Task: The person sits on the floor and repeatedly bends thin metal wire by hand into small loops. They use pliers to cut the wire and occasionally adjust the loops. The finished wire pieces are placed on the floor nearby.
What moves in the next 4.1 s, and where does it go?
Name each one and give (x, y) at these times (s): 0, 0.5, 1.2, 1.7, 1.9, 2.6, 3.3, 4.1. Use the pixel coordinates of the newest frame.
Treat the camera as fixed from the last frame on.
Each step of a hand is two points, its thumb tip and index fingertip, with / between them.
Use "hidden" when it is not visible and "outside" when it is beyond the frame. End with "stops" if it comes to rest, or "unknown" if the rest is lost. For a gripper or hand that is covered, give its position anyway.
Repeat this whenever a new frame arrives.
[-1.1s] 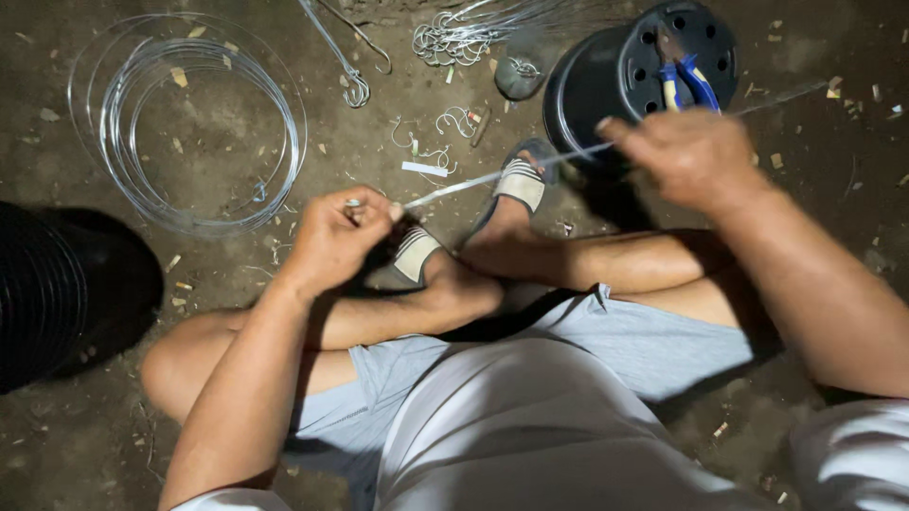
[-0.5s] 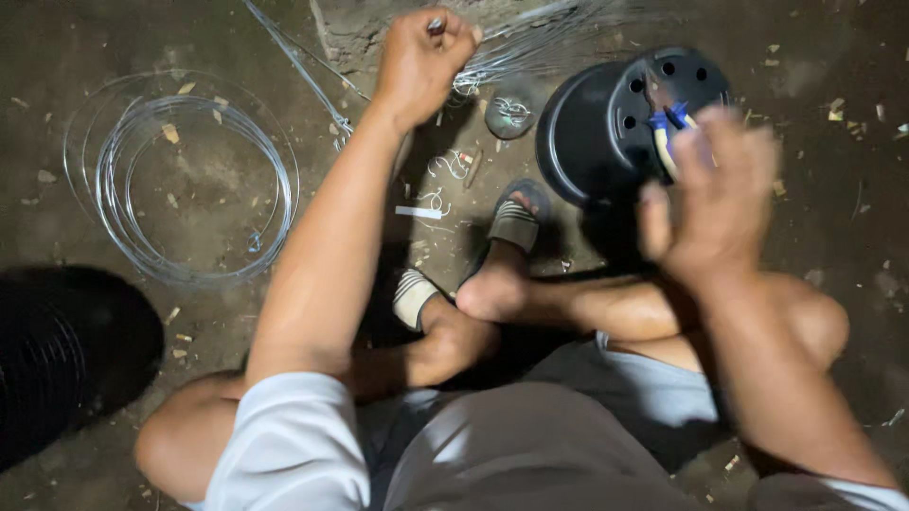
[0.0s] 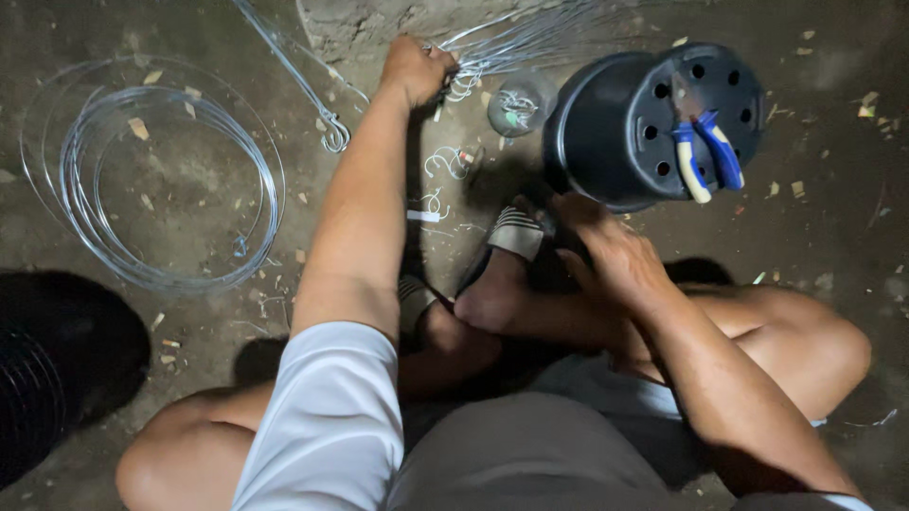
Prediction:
bunch of small curved wire offcuts: (447, 162) (447, 162) (427, 180) (434, 182) (431, 187) (431, 154) (500, 155) (443, 209)
left hand: (451, 56)/(436, 66) (391, 91)/(385, 94) (423, 218)/(417, 207) (430, 216)/(429, 216) (427, 217)/(418, 212) (386, 194)/(392, 190) (386, 204)/(374, 188) (377, 203)/(374, 201)
right hand: (566, 257)/(560, 201) (559, 256)/(547, 210) (442, 178)/(427, 160) (439, 177)/(441, 167) (435, 181)/(434, 170) (440, 154)/(438, 146) (528, 118)/(495, 136) (439, 223)/(440, 215)

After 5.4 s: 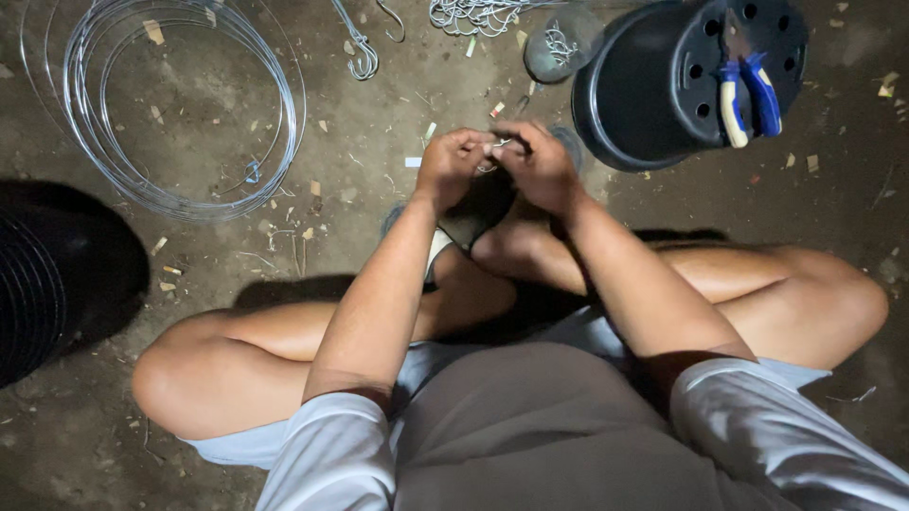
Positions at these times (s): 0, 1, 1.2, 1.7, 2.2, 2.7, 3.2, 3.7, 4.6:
bunch of small curved wire offcuts: (494, 149) (534, 97) (561, 10) (561, 10) (561, 10) (561, 10) hidden hidden hidden
clear plastic cup: (558, 47) (558, 47) (558, 47) (558, 47) (558, 47) (557, 20) outside hidden hidden
left hand: (486, 148)/(493, 141) (512, 113)/(513, 95) (506, 110)/(507, 93) (502, 216)/(505, 184) (502, 231)/(501, 211) (501, 236)/(499, 213) (489, 238)/(493, 217) (488, 260)/(485, 235) (481, 236)/(473, 234)
right hand: (496, 149)/(499, 135) (562, 77)/(559, 70) (607, 2)/outside (516, 102)/(501, 91) (528, 75)/(529, 61) (567, 22)/(586, 16) outside (603, 81)/(599, 64) (522, 211)/(519, 193)

